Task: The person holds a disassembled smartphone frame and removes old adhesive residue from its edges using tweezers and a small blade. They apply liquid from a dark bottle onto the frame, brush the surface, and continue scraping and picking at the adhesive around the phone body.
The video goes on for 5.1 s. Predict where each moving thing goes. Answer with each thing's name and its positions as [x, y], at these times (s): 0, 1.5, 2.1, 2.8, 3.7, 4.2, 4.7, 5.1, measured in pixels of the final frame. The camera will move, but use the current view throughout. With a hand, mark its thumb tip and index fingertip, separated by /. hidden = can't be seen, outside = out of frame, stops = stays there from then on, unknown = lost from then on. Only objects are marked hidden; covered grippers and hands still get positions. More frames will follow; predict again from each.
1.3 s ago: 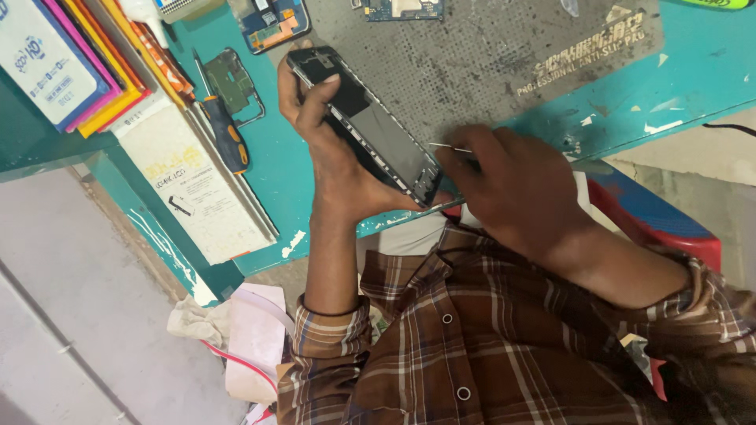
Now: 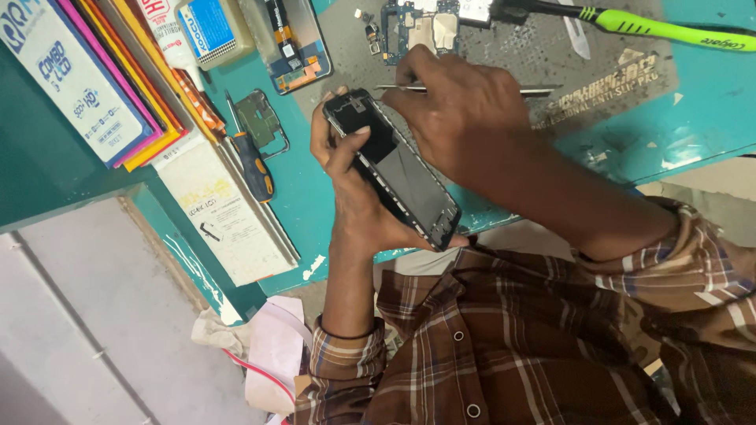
smartphone frame: [392, 168] [396, 168] [396, 166] [398, 165] [401, 148] stops
metal tweezers: [467, 90] [458, 88] [464, 91] [480, 121] [502, 130] [504, 133] [510, 142] [521, 160]
left hand: [466, 234]/[356, 132] [467, 237]/[368, 127] [470, 237]/[367, 126] [474, 240]/[369, 123] [476, 222]/[372, 104] stops
right hand: [407, 111]/[393, 97] [402, 103]/[390, 89] [409, 106]/[398, 90] [439, 130]/[418, 117] [452, 142]/[432, 125] [452, 153]/[435, 136] [462, 162]/[440, 141] [472, 180]/[452, 159]

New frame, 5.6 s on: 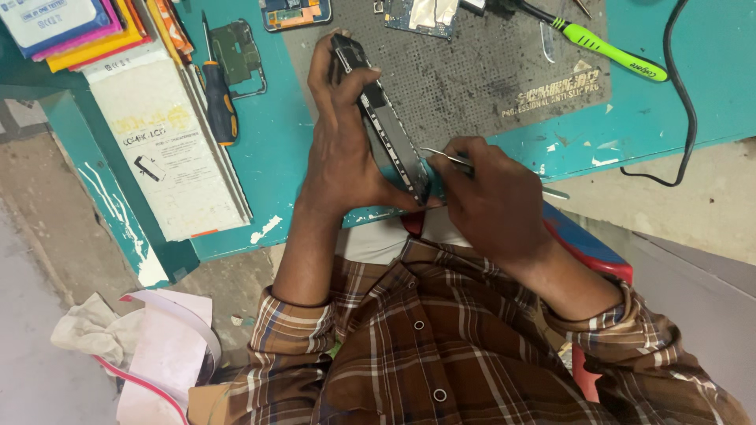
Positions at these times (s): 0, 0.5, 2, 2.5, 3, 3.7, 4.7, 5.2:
smartphone frame: [382, 119] [354, 141] [365, 162] [365, 160] [364, 162] [365, 161] [334, 184] [366, 217]
metal tweezers: [491, 172] [487, 84] [429, 91] [432, 94] [434, 97] [434, 96] [443, 92] [443, 92]
green and black toothbrush: [585, 38] [585, 38] [585, 38] [585, 38] [585, 38] [585, 38] [572, 47] [499, 110]
left hand: [441, 207]/[367, 68] [426, 219]/[306, 86] [417, 237]/[344, 123] [420, 235]/[345, 121] [419, 237]/[346, 119] [418, 238]/[348, 120] [395, 246]/[284, 154] [416, 285]/[342, 218]
right hand: [447, 186]/[434, 161] [467, 100]/[459, 84] [381, 101]/[371, 90] [390, 108]/[376, 96] [383, 100]/[377, 94] [382, 98]/[374, 90] [498, 66]/[501, 49] [514, 110]/[502, 70]

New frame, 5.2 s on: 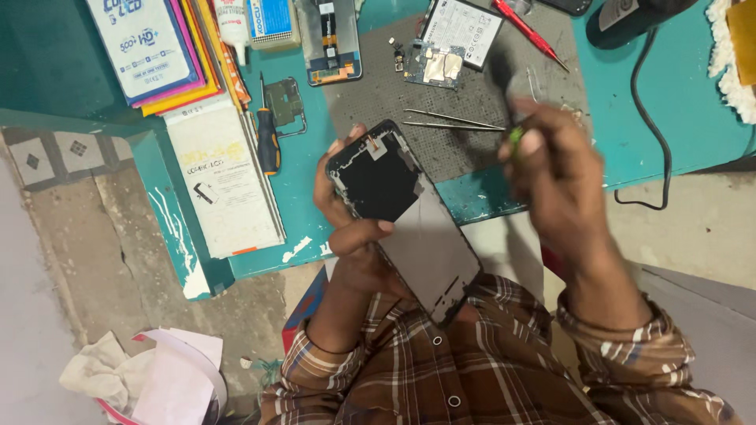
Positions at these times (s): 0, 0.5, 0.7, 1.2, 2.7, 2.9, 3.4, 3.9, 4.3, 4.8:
smartphone frame: [404, 221] [405, 214] [391, 205] [374, 204] [375, 204] [404, 218] [443, 246] [390, 206] [338, 203] [352, 203]
green and black toothbrush: [515, 130] [470, 187] [515, 193] [505, 246] [520, 247] [513, 233] [539, 217] [549, 264] [578, 153] [591, 117]
left hand: [448, 285]/[385, 219] [450, 279]/[396, 221] [457, 280]/[386, 219] [393, 221]/[355, 214] [382, 221]/[359, 229] [404, 238]/[389, 245] [468, 278]/[422, 269] [398, 217]/[334, 187] [307, 185]/[281, 209] [317, 192]/[303, 220]
right hand: [526, 134]/[514, 102] [470, 194]/[440, 159] [507, 203]/[472, 162] [505, 258]/[474, 212] [498, 243]/[469, 203] [490, 233]/[458, 187] [488, 200]/[458, 150] [542, 282]/[499, 227] [577, 172]/[560, 137] [517, 116]/[512, 113]

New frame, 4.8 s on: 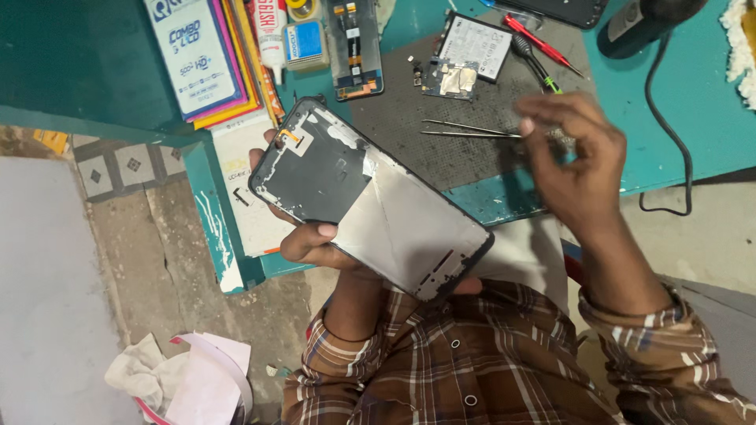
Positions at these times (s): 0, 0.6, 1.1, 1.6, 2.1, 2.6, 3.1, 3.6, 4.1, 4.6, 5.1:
smartphone frame: [370, 201] [410, 170] [380, 200] [372, 241] [453, 200] [457, 228] [460, 229] [464, 231] [469, 237] [445, 236] [446, 228]
dark bottle: [641, 24] [641, 24] [641, 24] [665, 22] [669, 14] [611, 61] [606, 61] [593, 67] [602, 47] [665, 31] [646, 23]
left hand: [339, 191]/[327, 216] [456, 254]/[370, 171] [443, 255]/[390, 147] [428, 301]/[392, 175] [376, 196]/[491, 200] [381, 208]/[501, 221] [386, 207]/[504, 209] [391, 204]/[508, 219] [410, 224]/[511, 226] [430, 243]/[484, 225] [394, 195]/[470, 194]
right hand: [527, 123]/[522, 120] [510, 177]/[502, 161] [613, 75]/[647, 53] [605, 38]/outside [609, 49]/outside [656, 60]/[645, 26] [650, 60]/[615, 48] [637, 69]/[601, 57] [640, 61]/[651, 14] [622, 44]/outside [486, 175]/[468, 152]

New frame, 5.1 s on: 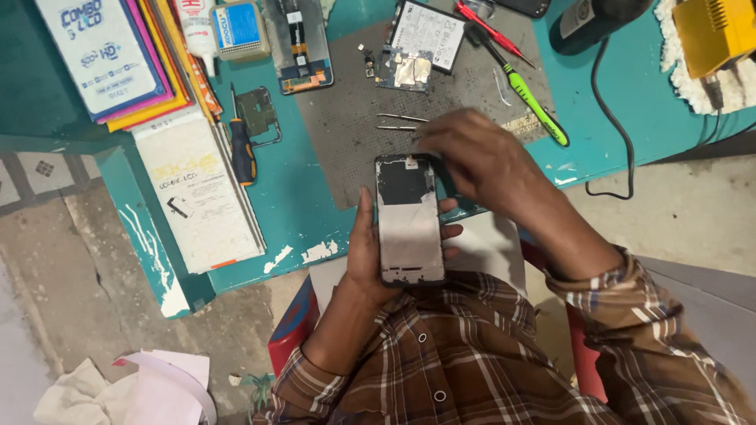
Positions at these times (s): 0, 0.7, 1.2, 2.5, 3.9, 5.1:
smartphone frame: [409, 220] [380, 193] [386, 139] [340, 189] [345, 191] [337, 191]
metal tweezers: [416, 123] [416, 123] [416, 123] [461, 102] [452, 92] [454, 94]
left hand: [354, 189]/[431, 184] [307, 171]/[411, 170] [401, 175]/[354, 110] [399, 186]/[373, 152] [395, 179]/[368, 148] [395, 187]/[368, 154]
right hand: [446, 164]/[427, 142] [436, 180]/[414, 161] [411, 174]/[412, 162] [422, 157]/[401, 137] [405, 149]/[392, 135] [400, 143]/[388, 129]

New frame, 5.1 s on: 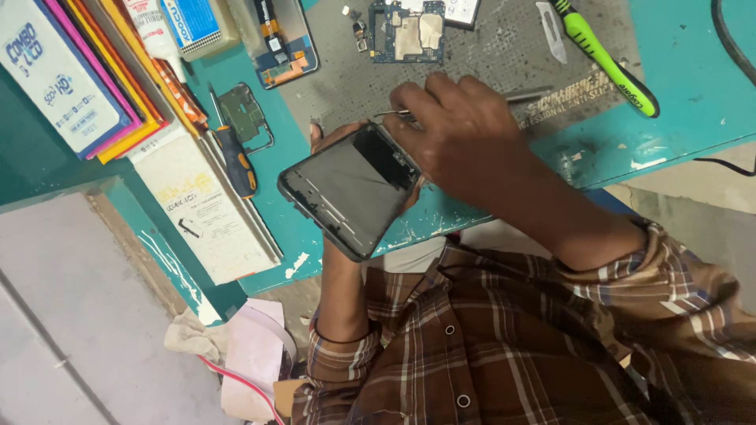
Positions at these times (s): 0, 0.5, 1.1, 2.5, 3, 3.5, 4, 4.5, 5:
smartphone frame: [351, 189] [355, 186] [347, 213] [347, 211] [348, 211] [329, 217] [344, 197] [342, 186] [343, 188]
metal tweezers: [463, 105] [477, 125] [472, 115] [469, 115] [465, 121] [472, 138] [486, 163] [482, 130] [475, 132]
left hand: [419, 176]/[382, 140] [409, 167]/[379, 136] [422, 188]/[359, 152] [426, 188]/[362, 149] [381, 160]/[361, 150] [430, 204]/[360, 144] [396, 195]/[360, 140] [395, 175]/[359, 131] [394, 176]/[357, 132]
right hand: [416, 133]/[398, 116] [430, 143]/[417, 133] [415, 139]/[405, 127] [412, 140]/[402, 125] [419, 142]/[407, 122] [425, 136]/[432, 118] [443, 170]/[440, 150] [437, 136]/[421, 117] [427, 140]/[414, 121]

